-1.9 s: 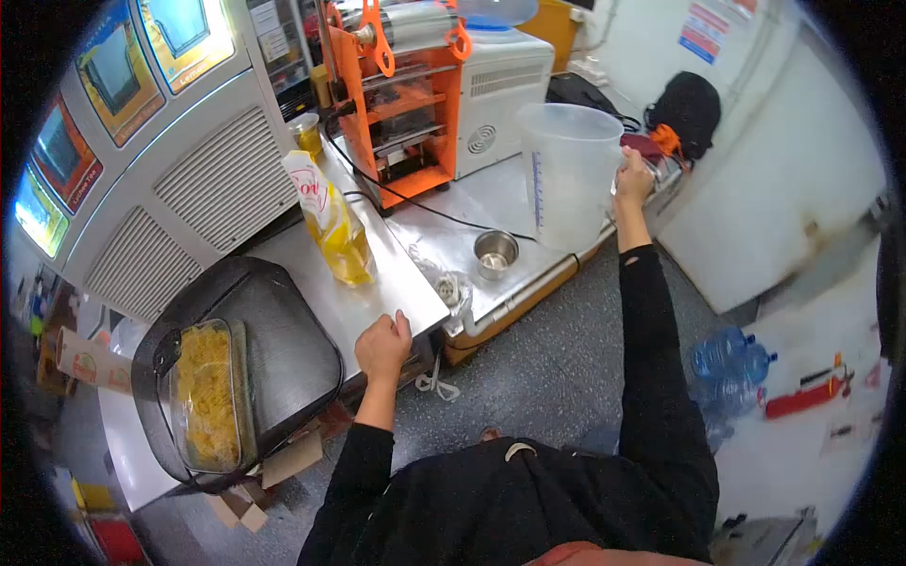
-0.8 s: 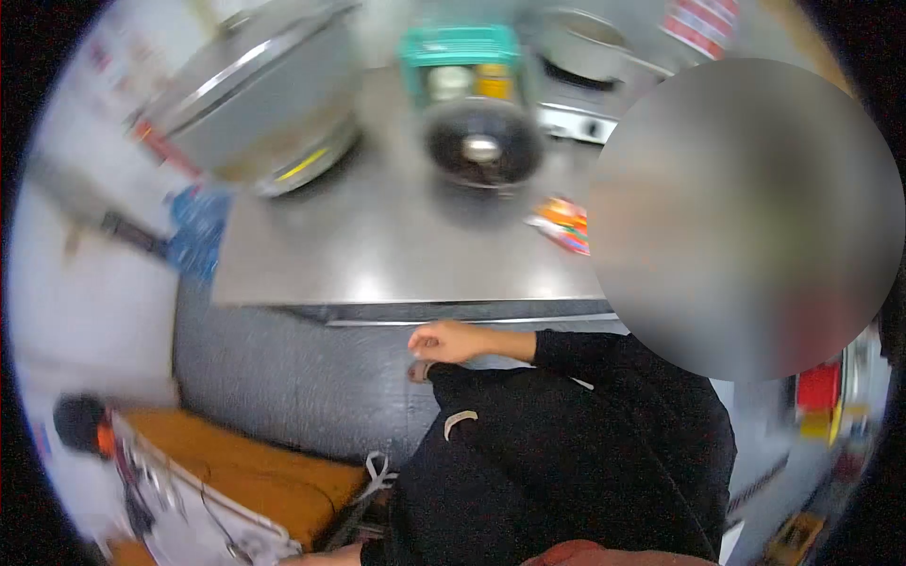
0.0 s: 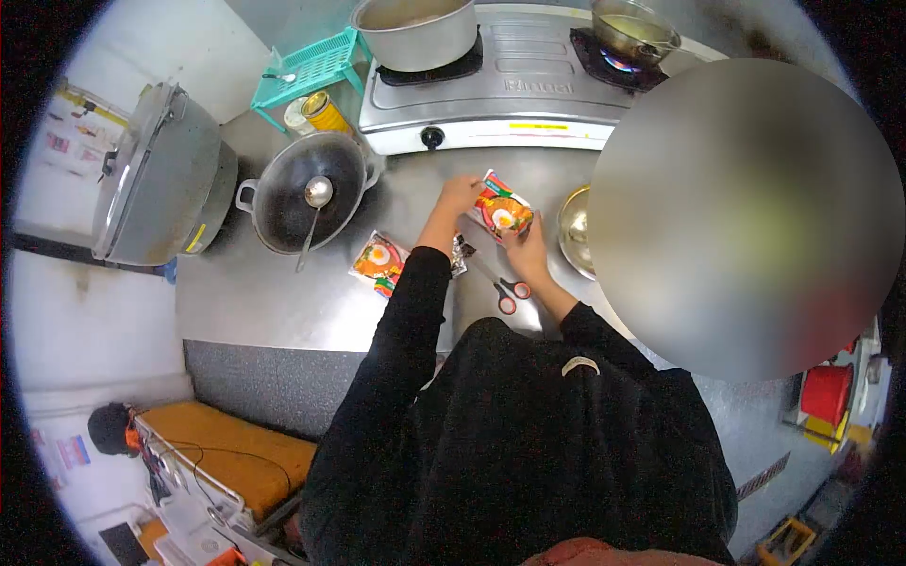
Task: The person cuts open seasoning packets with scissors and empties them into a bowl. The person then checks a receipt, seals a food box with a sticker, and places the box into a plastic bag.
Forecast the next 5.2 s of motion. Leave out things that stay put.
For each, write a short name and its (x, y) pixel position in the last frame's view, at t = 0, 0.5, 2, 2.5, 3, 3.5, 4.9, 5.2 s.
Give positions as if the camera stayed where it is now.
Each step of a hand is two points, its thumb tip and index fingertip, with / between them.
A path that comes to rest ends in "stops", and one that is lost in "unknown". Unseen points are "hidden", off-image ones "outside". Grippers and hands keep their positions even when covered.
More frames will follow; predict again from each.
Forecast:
instant noodle packet: (503, 208) (492, 203) (500, 311) (492, 313) (491, 307) (492, 299) (497, 277) (494, 287)
left hand: (485, 182)/(478, 176) (478, 192)/(475, 195) (494, 308)/(488, 298) (482, 313)/(477, 310) (482, 315)/(498, 310) (482, 318)/(488, 308) (489, 264)/(497, 252) (494, 272)/(492, 265)
right hand: (507, 231)/(534, 211) (503, 234)/(519, 200) (520, 308)/(515, 300) (518, 322)/(521, 309) (514, 324)/(507, 319) (525, 316)/(518, 299) (515, 266)/(509, 247) (506, 278)/(509, 265)

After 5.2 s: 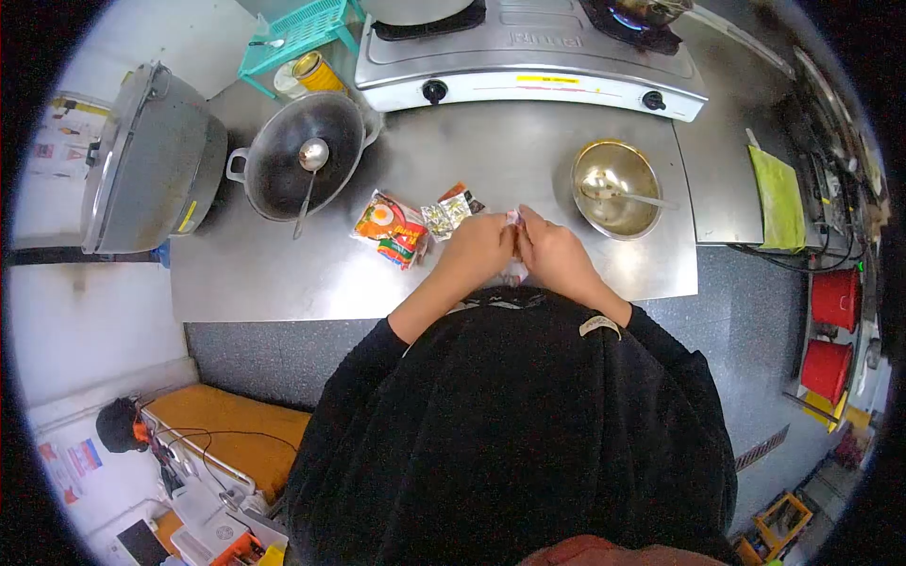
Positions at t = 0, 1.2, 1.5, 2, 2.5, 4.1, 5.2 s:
instant noodle packet: (515, 243) (483, 184) (476, 181) (468, 176) (439, 161) (427, 148) (427, 153)
silver seasoning sachet: hidden hidden hidden hidden hidden (551, 220) (483, 207)
left hand: (511, 227)/(507, 221) (470, 160)/(506, 165) (467, 158)/(487, 164) (447, 149)/(487, 157) (409, 136)/(448, 138) (444, 175)/(430, 157) (474, 207)/(476, 198)
right hand: (523, 234)/(526, 220) (514, 196)/(510, 183) (508, 199)/(512, 191) (510, 192)/(498, 177) (519, 177)/(529, 155) (548, 196)/(545, 195) (525, 265)/(535, 252)

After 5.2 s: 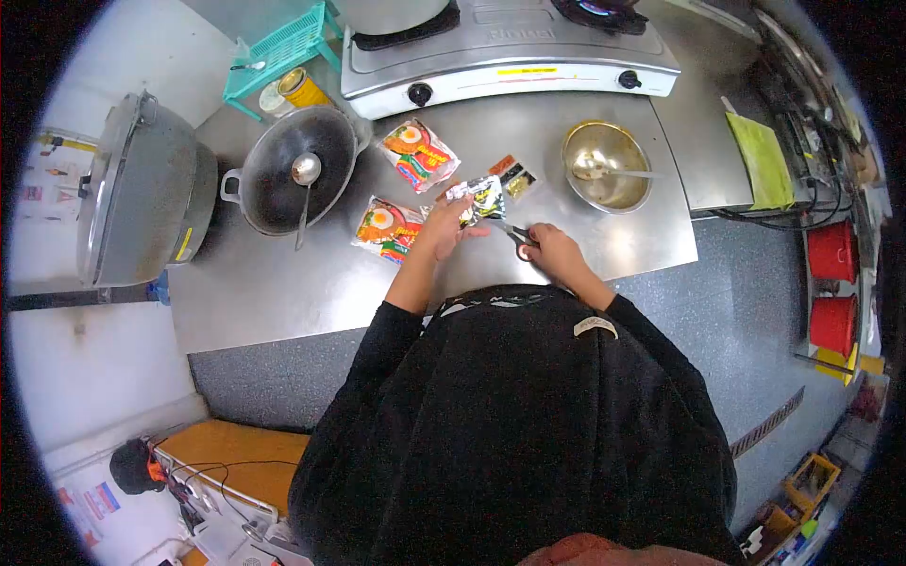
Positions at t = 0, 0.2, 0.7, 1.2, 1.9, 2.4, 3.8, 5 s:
red and black scissors: (515, 236) (536, 237) (583, 192) (591, 231) (584, 248) (589, 250) (569, 232) (577, 236)
metal spoon: (623, 174) (623, 174) (623, 174) (623, 174) (623, 174) (623, 174) (623, 174) (633, 150)
silver seasoning sachet: (481, 197) (474, 203) (536, 225) (531, 199) (560, 218) (570, 220) (550, 188) (536, 147)
left hand: (473, 196)/(473, 190) (478, 192)/(486, 190) (544, 228)/(557, 228) (537, 201)/(542, 200) (566, 222)/(564, 227) (576, 225)/(574, 228) (547, 178)/(556, 176) (543, 140)/(544, 140)
right hand: (528, 250)/(536, 237) (549, 254)/(551, 232) (548, 217)/(563, 197) (574, 253)/(601, 241) (577, 275)/(594, 269) (580, 269)/(592, 269) (590, 239)/(591, 244) (644, 160)/(643, 152)

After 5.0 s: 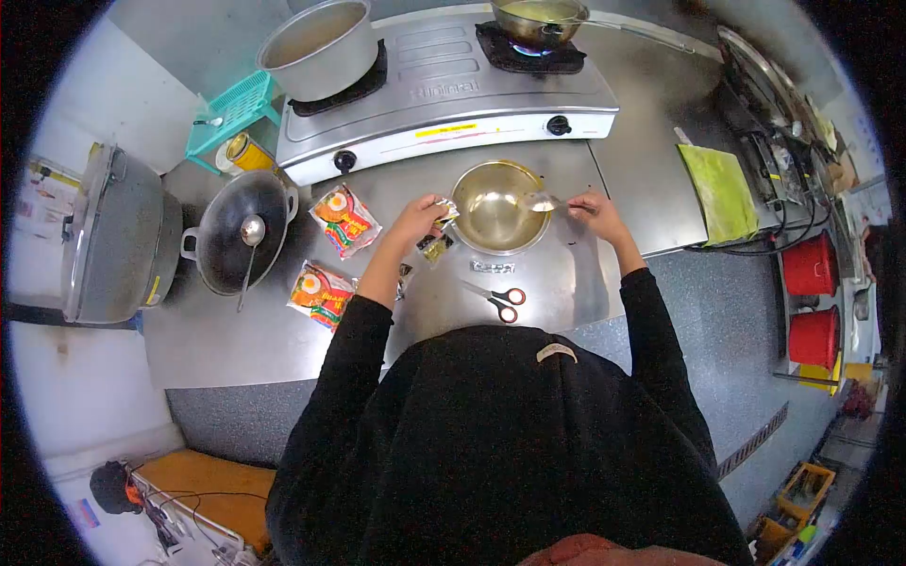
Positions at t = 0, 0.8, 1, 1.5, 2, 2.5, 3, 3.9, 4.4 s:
silver seasoning sachet: (444, 214) (514, 197) (513, 205) (498, 207) (500, 209) (500, 206) (499, 205) (492, 203) (553, 262)
silver seasoning sachet: (399, 289) (399, 289) (399, 289) (399, 289) (399, 289) (399, 289) (399, 289) (399, 289) (377, 295)
left hand: (450, 207)/(454, 205) (496, 198)/(498, 191) (492, 199)/(483, 182) (488, 217)/(493, 208) (486, 216)/(491, 209) (491, 215)/(491, 211) (487, 210)/(489, 207) (438, 230)/(426, 211) (384, 278)/(380, 264)
right hand: (570, 212)/(570, 203) (509, 209)/(505, 202) (518, 204)/(516, 199) (516, 217)/(505, 196) (522, 214)/(513, 188) (519, 215)/(506, 189) (502, 216)/(506, 197) (511, 217)/(506, 193) (558, 275)/(562, 263)

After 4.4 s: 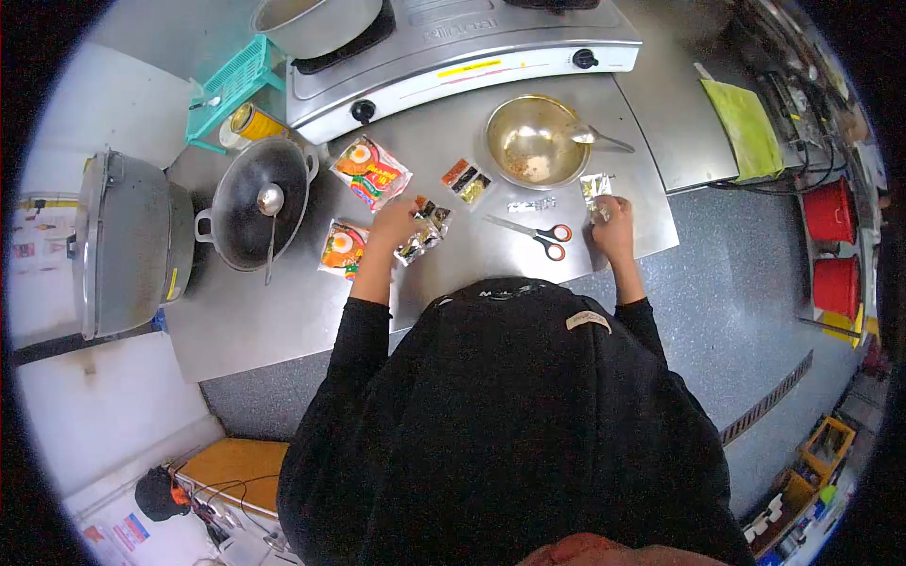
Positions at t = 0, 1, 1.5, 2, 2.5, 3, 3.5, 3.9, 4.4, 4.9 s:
red and black scissors: (538, 235) (538, 235) (538, 235) (538, 235) (538, 235) (537, 237) (585, 250) (615, 216) (628, 218) (596, 257)
silver seasoning sachet: (418, 243) (672, 307) (658, 274) (604, 261) (499, 271) (468, 229) (483, 245) (549, 245) (582, 236) (606, 232)
left hand: (421, 226)/(414, 212) (449, 217)/(445, 200) (451, 206)/(450, 198) (472, 203)/(472, 195) (514, 281)/(532, 237) (490, 219)/(499, 220) (505, 225)/(512, 219) (544, 239)/(545, 230) (559, 224)/(557, 221) (577, 223)/(575, 223)
right hand: (602, 209)/(605, 197) (658, 241)/(657, 242) (675, 262)/(670, 260) (618, 242)/(621, 236) (519, 263)/(518, 260) (556, 252)/(559, 237) (556, 268)/(574, 244) (563, 225)/(588, 213) (585, 235)/(605, 220) (585, 285)/(602, 276)

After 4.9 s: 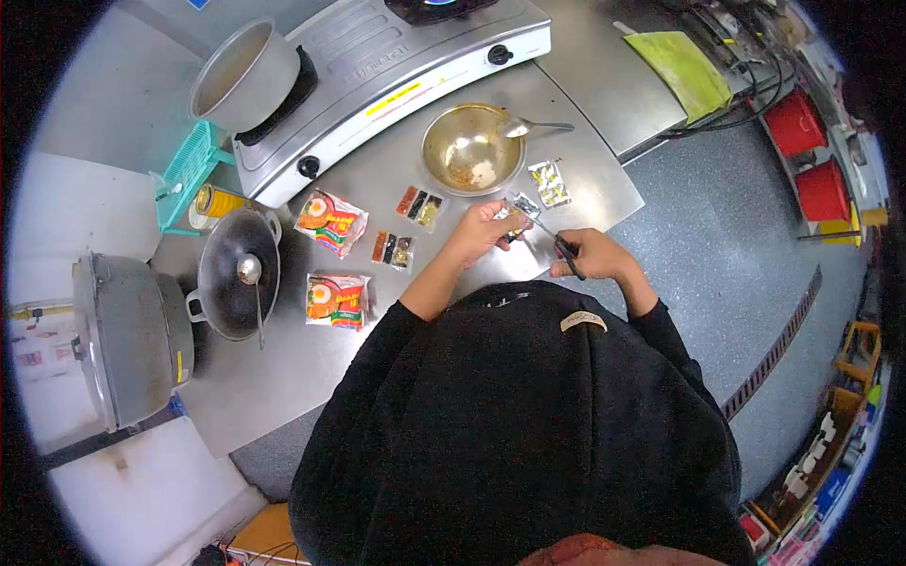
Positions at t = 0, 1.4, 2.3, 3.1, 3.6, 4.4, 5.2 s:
red and black scissors: (556, 242) (559, 225) (513, 236) stops
silver seasoning sachet: (518, 216) (538, 216) (464, 215) (476, 149) (470, 148) (469, 150) (468, 139)
left hand: (524, 215)/(524, 216) (546, 219)/(544, 221) (450, 197)/(471, 199) (459, 152)/(425, 128) (461, 156)/(461, 150) (460, 157)/(463, 150) (423, 169)/(409, 157)
right hand: (550, 273)/(568, 259) (548, 239)/(562, 245) (537, 242)/(542, 240) (489, 140)/(485, 130) (485, 157)/(471, 136) (477, 159)/(470, 134) (487, 147)/(483, 122)

